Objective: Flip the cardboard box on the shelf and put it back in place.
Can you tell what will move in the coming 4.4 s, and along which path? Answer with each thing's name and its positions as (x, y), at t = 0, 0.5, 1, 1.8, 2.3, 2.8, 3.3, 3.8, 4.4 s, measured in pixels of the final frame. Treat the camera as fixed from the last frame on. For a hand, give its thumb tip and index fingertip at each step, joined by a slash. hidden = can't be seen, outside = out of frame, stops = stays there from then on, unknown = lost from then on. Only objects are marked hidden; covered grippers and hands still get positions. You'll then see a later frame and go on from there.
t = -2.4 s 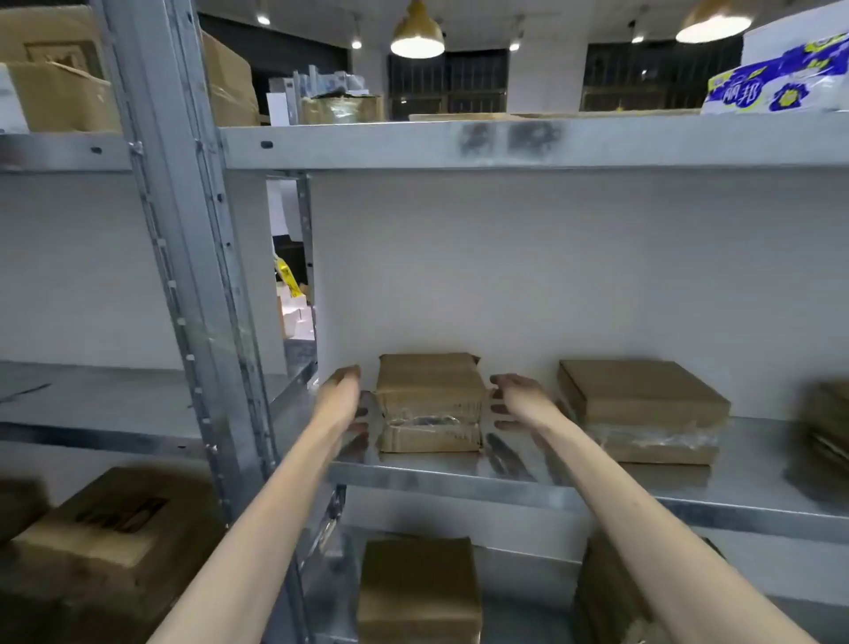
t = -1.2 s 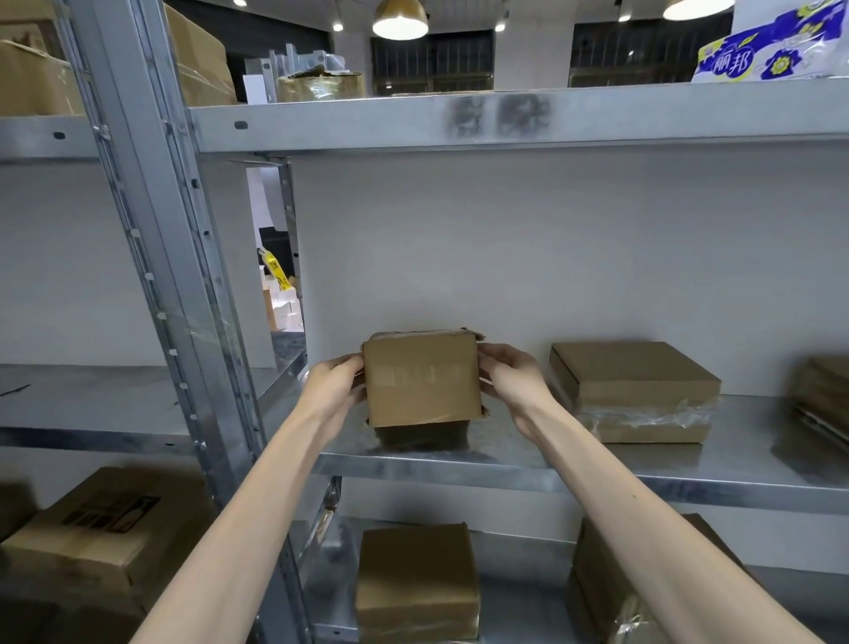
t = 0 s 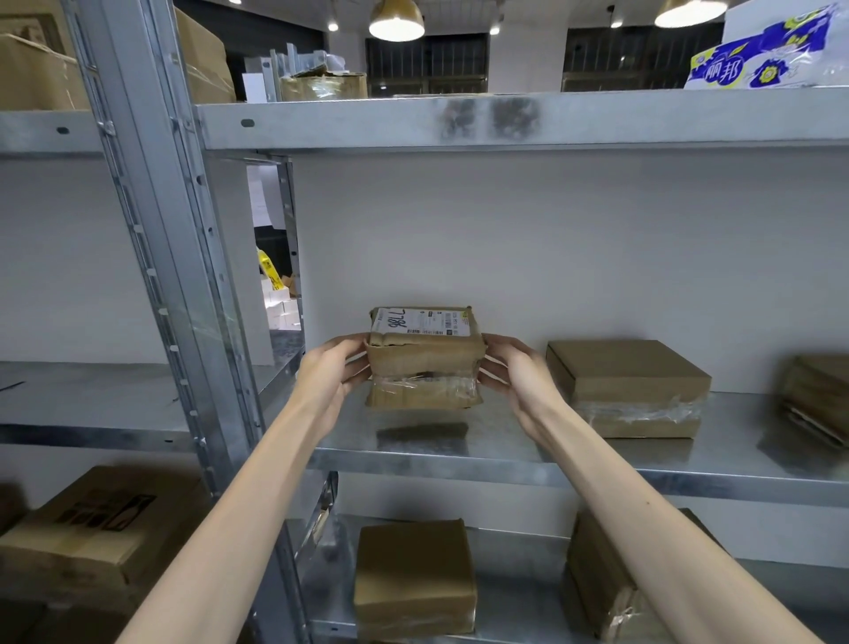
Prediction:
small cardboard box with label marked 7786: (424, 359) (419, 362) (401, 380) stops
taped cardboard box with QR shipping label: (627, 386) (627, 386) (627, 386) (627, 386) (627, 386) (627, 386) (635, 378) (652, 366) (664, 371)
left hand: (360, 340)/(370, 333) (361, 349)/(373, 343) (350, 373)/(351, 361) (399, 283)/(405, 274) (521, 293)/(513, 279) (546, 357)/(550, 352) (563, 373)/(569, 358) (576, 374)/(579, 353) (583, 363)/(592, 355)
right hand: (492, 348)/(476, 340) (478, 353)/(470, 341) (460, 386)/(456, 371) (548, 306)/(551, 287) (692, 301)/(679, 290) (713, 361)/(678, 366) (715, 373)/(690, 361) (733, 389)/(712, 358) (747, 378)/(738, 352)

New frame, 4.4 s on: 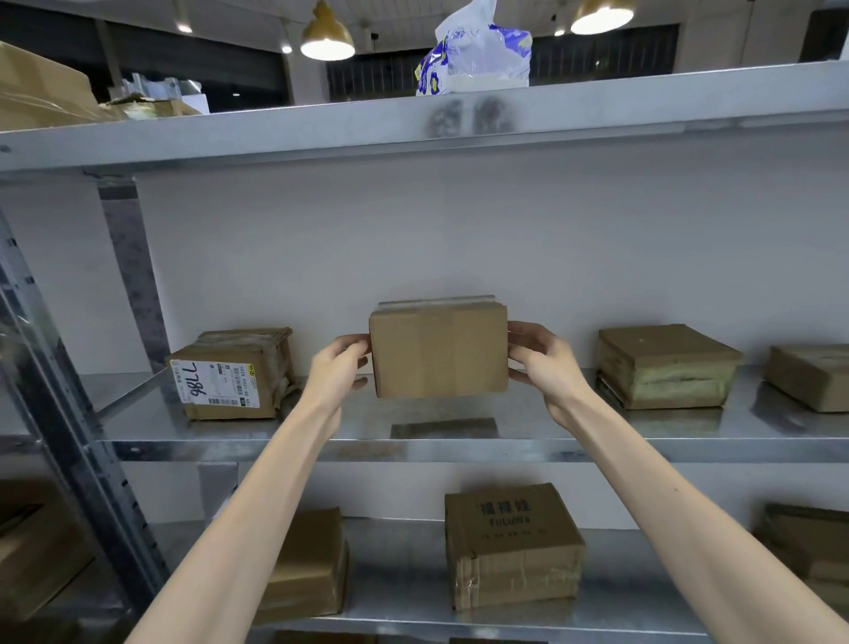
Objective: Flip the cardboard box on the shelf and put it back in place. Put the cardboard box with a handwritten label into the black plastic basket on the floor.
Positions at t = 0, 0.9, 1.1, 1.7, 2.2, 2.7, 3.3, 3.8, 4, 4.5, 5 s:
taped cardboard box with QR shipping label: (439, 348) (447, 339) (443, 342) (444, 349) (438, 374) (428, 374) stops
small cardboard box with handwritten pink note: (666, 367) (666, 367) (666, 367) (666, 367) (666, 367) (666, 367) (666, 367) (666, 367) (666, 367) (666, 367) (672, 348)
left hand: (362, 345)/(374, 338) (368, 347)/(382, 333) (367, 338)/(370, 342) (365, 376)/(378, 338) (370, 385)/(376, 367) (368, 357)/(366, 316) (505, 330)/(483, 279) (611, 332)/(583, 285) (645, 333)/(616, 291) (611, 354)/(598, 347) (623, 347)/(630, 337)
right hand: (509, 349)/(503, 327) (523, 345)/(510, 329) (528, 345)/(510, 334) (528, 356)/(505, 333) (512, 382)/(501, 367) (527, 357)/(530, 330) (634, 349)/(648, 301) (740, 323)/(742, 278) (763, 326)/(756, 288) (761, 335)/(737, 356) (747, 338)/(720, 342)

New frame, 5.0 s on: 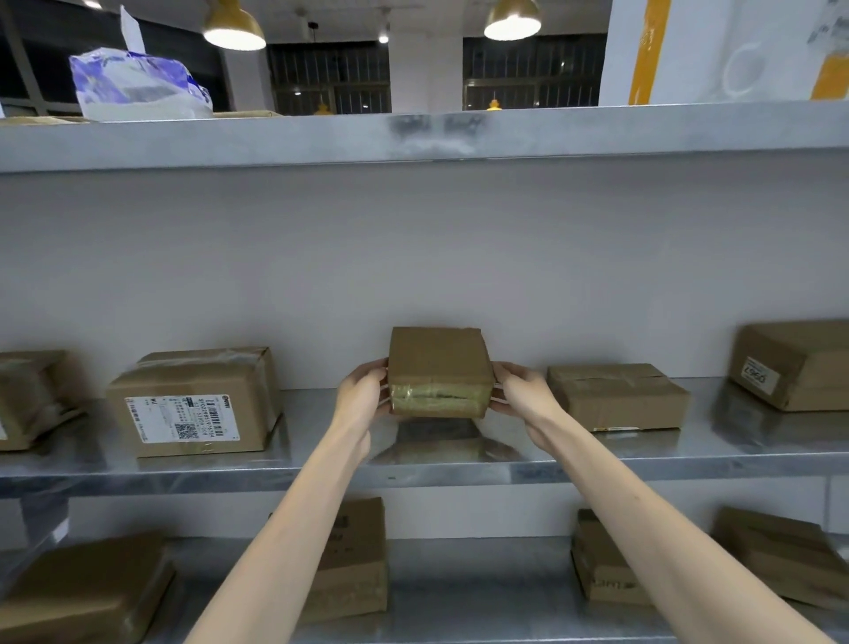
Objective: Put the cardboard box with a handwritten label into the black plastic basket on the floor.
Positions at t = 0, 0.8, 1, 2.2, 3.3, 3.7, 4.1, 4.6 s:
small cardboard box with handwritten pink note: (440, 372) (439, 355) (436, 352) (432, 355) (590, 352) outside hidden hidden
left hand: (379, 374)/(393, 362) (369, 358)/(389, 344) (373, 354)/(386, 349) (366, 355)/(382, 337) (524, 337)/(541, 322) (787, 414)/(821, 399) unknown
right hand: (498, 364)/(480, 367) (497, 355)/(476, 344) (500, 343)/(481, 340) (490, 354)/(480, 336) (664, 373)/(659, 343) outside unknown

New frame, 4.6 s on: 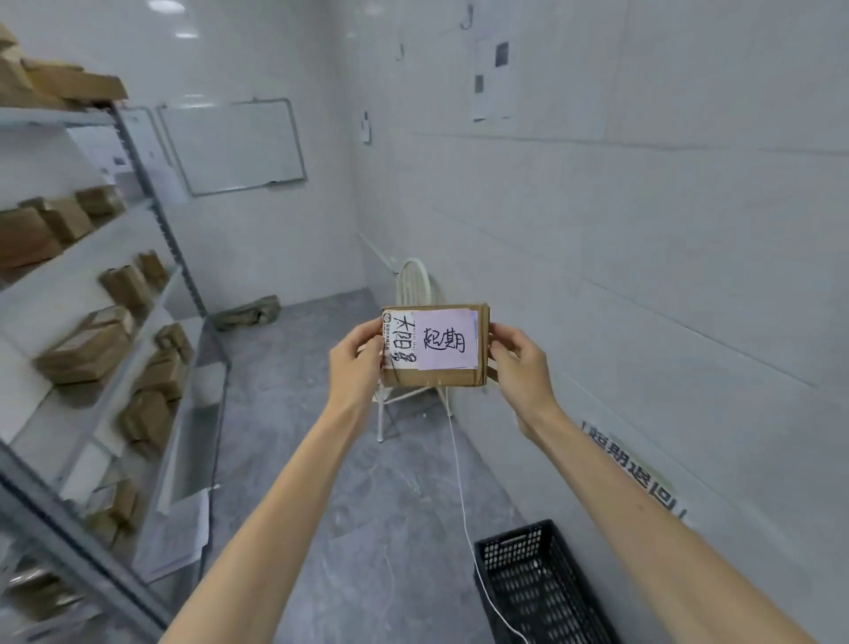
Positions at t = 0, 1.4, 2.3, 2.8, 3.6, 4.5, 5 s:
small cardboard box with handwritten pink note: (435, 345) (603, 428) (575, 534) (557, 559) (548, 576) (546, 568) (544, 569)
left hand: (379, 347)/(395, 321) (578, 399)/(590, 399) (567, 506)/(575, 508) (550, 538)/(555, 538) (541, 561)/(549, 564) (535, 560)/(545, 555) (535, 529)/(542, 512)
right hand: (495, 345)/(482, 328) (637, 457)/(637, 445) (597, 569)/(592, 554) (574, 590)/(574, 585) (553, 593)/(561, 593) (548, 586)/(559, 590) (547, 542)/(569, 545)

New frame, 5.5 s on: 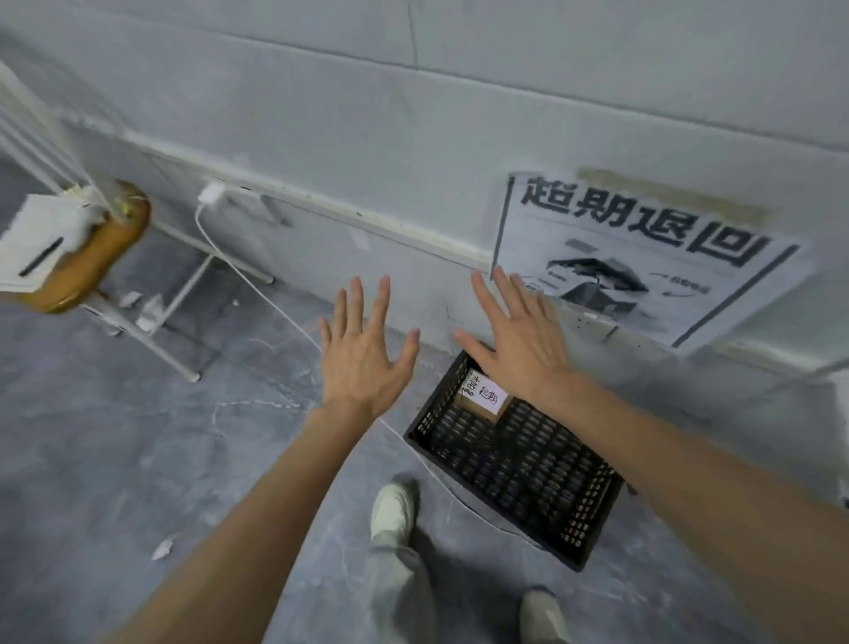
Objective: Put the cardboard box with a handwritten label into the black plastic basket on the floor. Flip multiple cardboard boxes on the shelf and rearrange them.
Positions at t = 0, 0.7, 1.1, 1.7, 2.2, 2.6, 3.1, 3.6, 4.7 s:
right hand: (459, 327)/(481, 269) outside unknown

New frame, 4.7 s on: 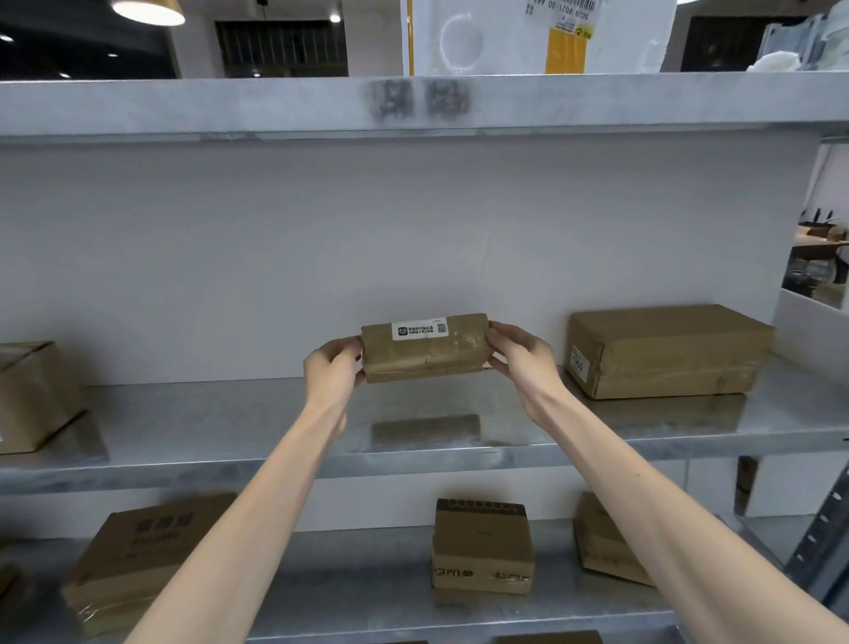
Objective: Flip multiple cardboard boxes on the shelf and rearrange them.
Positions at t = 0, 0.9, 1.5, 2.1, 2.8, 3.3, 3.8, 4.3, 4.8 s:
flat cardboard box with white shipping label: (426, 347) (419, 351) (408, 377) (420, 376) stops
left hand: (356, 350)/(368, 341) (352, 366)/(360, 346) (350, 392)/(354, 374) (413, 305)/(416, 280) (567, 305)/(559, 286) (603, 346)/(597, 339) (601, 349)/(601, 344) (579, 364)/(577, 355) (586, 360)/(585, 347)
right hand: (491, 334)/(484, 326) (488, 375)/(473, 332) (474, 392)/(472, 372) (555, 302)/(549, 287) (751, 282)/(725, 277) (790, 320)/(758, 329) (794, 342)/(765, 336) (792, 346)/(766, 346) (792, 358)/(771, 327)

